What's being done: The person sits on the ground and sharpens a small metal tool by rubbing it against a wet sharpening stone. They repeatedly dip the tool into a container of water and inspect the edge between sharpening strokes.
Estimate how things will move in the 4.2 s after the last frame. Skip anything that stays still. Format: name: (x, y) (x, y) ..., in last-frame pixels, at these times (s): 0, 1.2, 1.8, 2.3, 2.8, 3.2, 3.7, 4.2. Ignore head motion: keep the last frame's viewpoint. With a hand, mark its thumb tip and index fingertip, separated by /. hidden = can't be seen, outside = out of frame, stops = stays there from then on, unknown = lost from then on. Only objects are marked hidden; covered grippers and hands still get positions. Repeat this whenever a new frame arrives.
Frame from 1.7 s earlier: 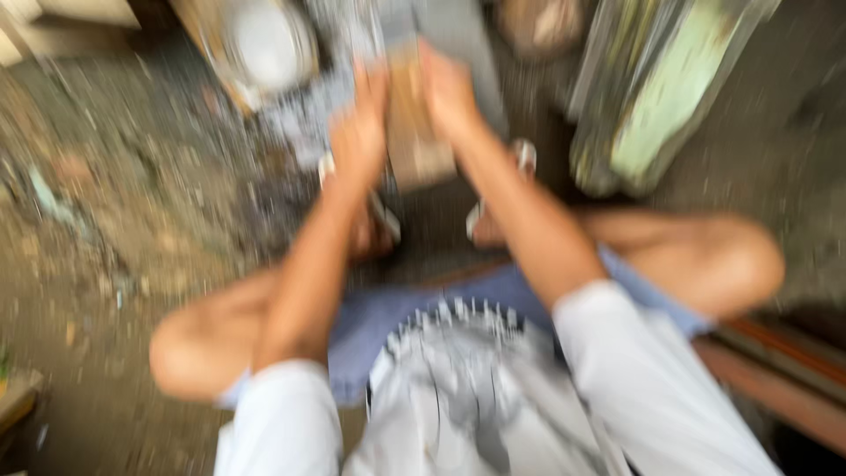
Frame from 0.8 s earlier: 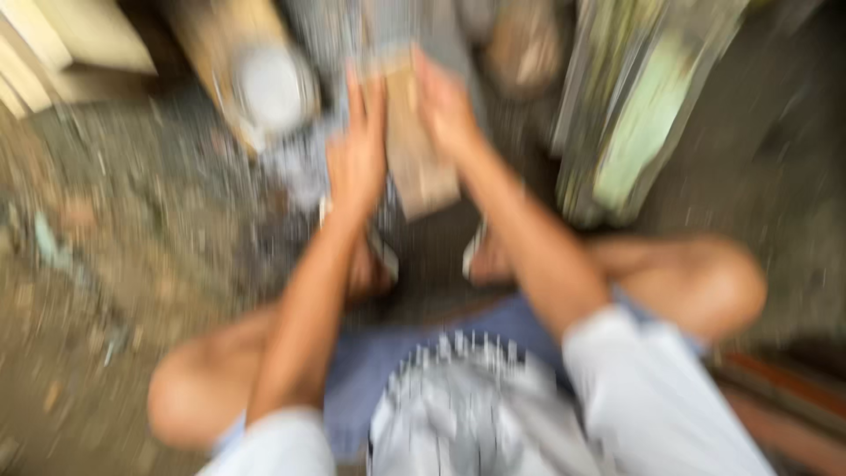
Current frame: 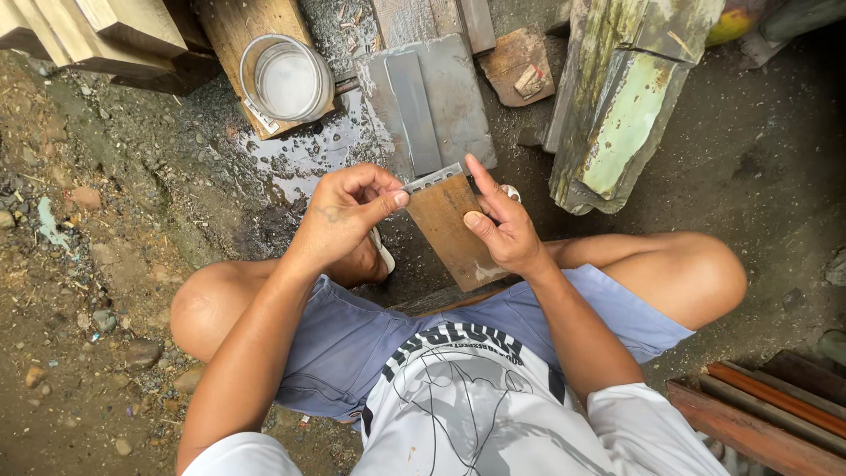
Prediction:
brown wooden block: (457, 233) (529, 80) outside hidden hidden hidden hidden hidden
small slotted metal blade: (434, 178) (401, 110) (376, 112) (365, 117) (429, 75) (435, 95) (453, 160) (459, 173)
left hand: (401, 198)/(399, 197) (371, 113)/(375, 127) (350, 113)/(353, 122) (336, 121)/(338, 128) (404, 72)/(405, 82) (406, 112)/(405, 109) (424, 182)/(411, 159) (417, 190)/(414, 175)
right hand: (468, 217)/(474, 163) (552, 60)/(568, 30) outside unknown

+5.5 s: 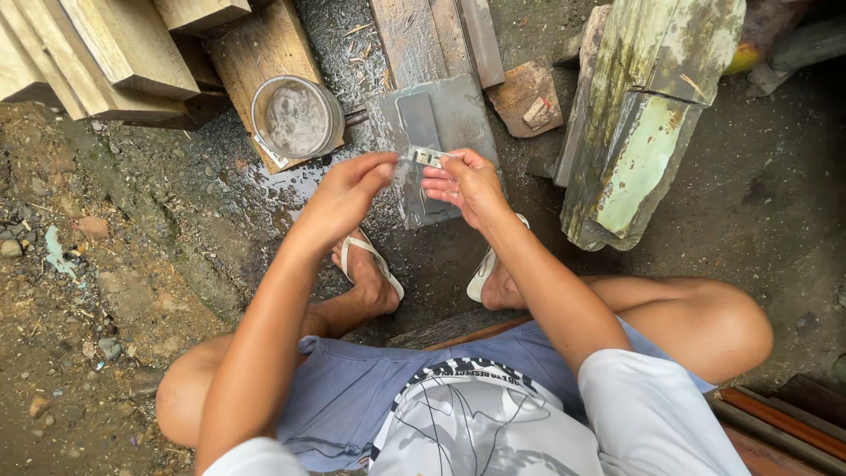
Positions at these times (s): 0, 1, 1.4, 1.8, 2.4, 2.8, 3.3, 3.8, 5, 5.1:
small slotted metal blade: (428, 157) (433, 175) (429, 188) (437, 190) (437, 171) (445, 192) (439, 156) (431, 173) stops
left hand: (392, 167)/(401, 159) (345, 214)/(336, 174) (340, 220)/(330, 184) (339, 231)/(330, 192) (349, 252)/(346, 216) (340, 254)/(338, 218) (330, 245)/(327, 209) (339, 236)/(336, 200) (341, 244)/(338, 216) (339, 241)/(336, 215)
right hand: (445, 157)/(444, 158) (434, 186)/(422, 161) (427, 186)/(413, 159) (433, 192)/(421, 165) (443, 211)/(434, 185) (448, 207)/(437, 179) (445, 190)/(439, 163) (433, 187)/(422, 158) (444, 197)/(436, 172) (444, 199)/(436, 175)

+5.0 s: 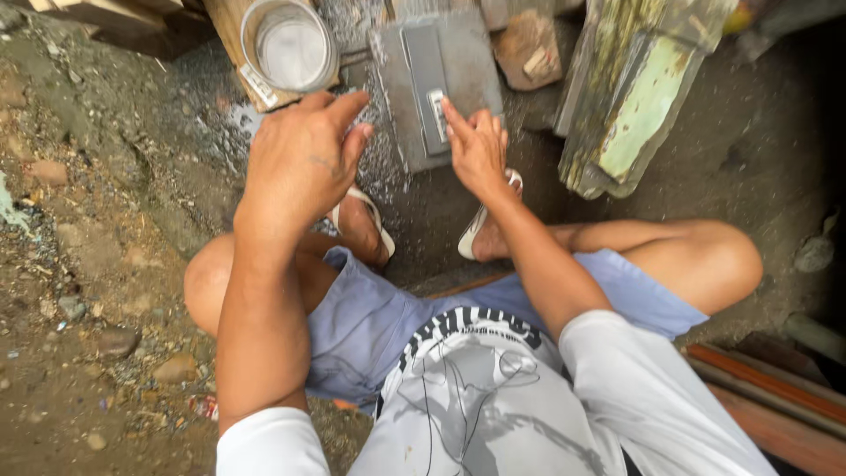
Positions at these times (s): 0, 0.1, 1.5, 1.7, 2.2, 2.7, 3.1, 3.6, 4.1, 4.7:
small slotted metal blade: (439, 115) (436, 109) (461, 175) (458, 179) (466, 177) (469, 170) (471, 172) (483, 178) stops
left hand: (367, 134)/(362, 106) (364, 133)/(359, 107) (419, 184)/(431, 125) (438, 180)/(435, 159) (442, 171)/(431, 183) (443, 166)/(431, 174) (442, 171)/(452, 156) (446, 173)/(466, 155) (456, 190)/(466, 160) (472, 197)/(466, 188)
right hand: (445, 138)/(438, 110) (445, 140)/(438, 113) (476, 179)/(445, 162) (477, 186)/(444, 177) (482, 182)/(466, 179) (478, 180)/(465, 176) (478, 184)/(472, 164) (485, 188)/(487, 171) (485, 184)/(487, 167) (496, 174)/(487, 166)

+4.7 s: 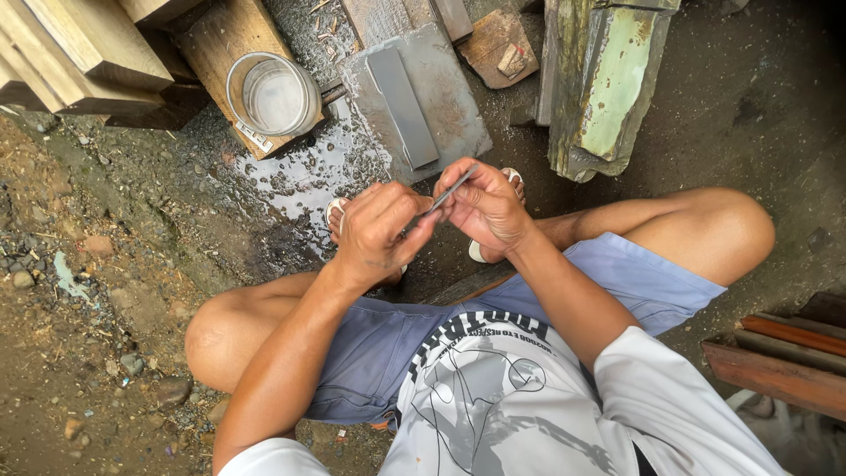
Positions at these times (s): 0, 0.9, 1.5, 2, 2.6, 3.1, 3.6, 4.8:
small slotted metal blade: (449, 192) (452, 190) (449, 199) (440, 201) (436, 203) (434, 172) (428, 155) (426, 137)
left hand: (433, 214)/(423, 208) (426, 195)/(427, 179) (431, 189)/(430, 185) (423, 193)/(425, 189) (420, 194)/(425, 188) (383, 157)/(384, 138) (417, 147)/(425, 138) (423, 118)/(425, 116)
right hand: (461, 188)/(452, 181) (457, 176)/(457, 204) (446, 191)/(454, 215) (439, 194)/(447, 218) (437, 192)/(440, 217) (438, 180)/(438, 178) (434, 170)/(437, 148) (434, 146)/(429, 131)

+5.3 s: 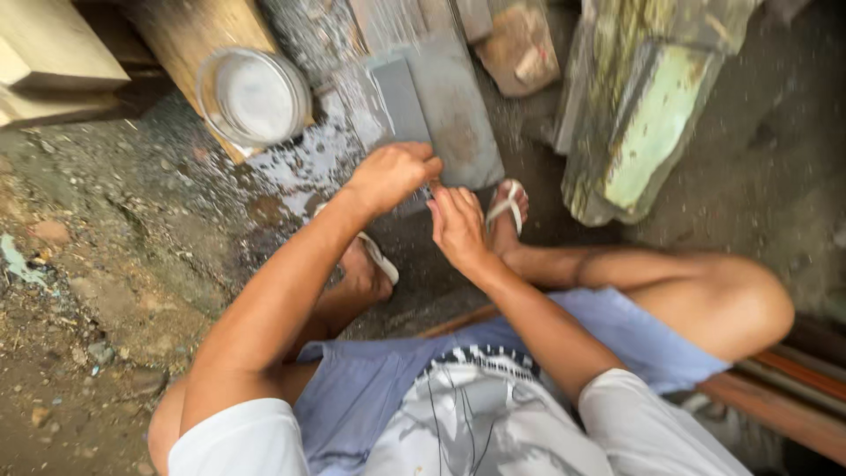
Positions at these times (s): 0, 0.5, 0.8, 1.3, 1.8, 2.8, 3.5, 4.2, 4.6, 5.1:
small slotted metal blade: (431, 189) (417, 141) (438, 215) (411, 114) (422, 144) (418, 157) (436, 203) (422, 140) (426, 184) (420, 167)
left hand: (413, 156)/(420, 151) (418, 150)/(424, 147) (425, 172)/(431, 170) (412, 129)/(413, 124) (418, 130)/(420, 125) (418, 145)/(420, 143) (420, 161)/(425, 159) (415, 124)/(419, 121) (412, 148)/(415, 144) (410, 134)/(416, 131)
right hand: (429, 179)/(425, 161) (434, 171)/(434, 180) (442, 199)/(442, 184) (434, 168)/(429, 146) (434, 165)/(429, 146) (437, 176)/(429, 161) (436, 188)/(432, 164) (432, 156)/(425, 136) (426, 168)/(422, 148) (425, 161)/(420, 151)

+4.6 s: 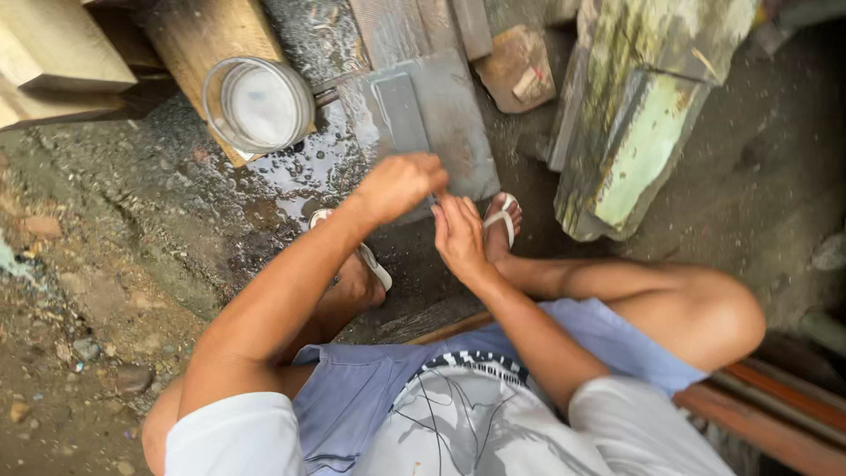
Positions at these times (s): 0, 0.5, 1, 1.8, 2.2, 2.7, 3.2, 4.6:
small slotted metal blade: (434, 198) (428, 182) (423, 142) (423, 138) (424, 146) (423, 129) (432, 199) (414, 148)
left hand: (422, 163)/(425, 160) (421, 151)/(426, 149) (421, 154)/(424, 151) (425, 149)/(429, 146) (427, 155)/(430, 154) (421, 146)/(422, 142) (420, 163)/(424, 161) (415, 158)/(417, 155)

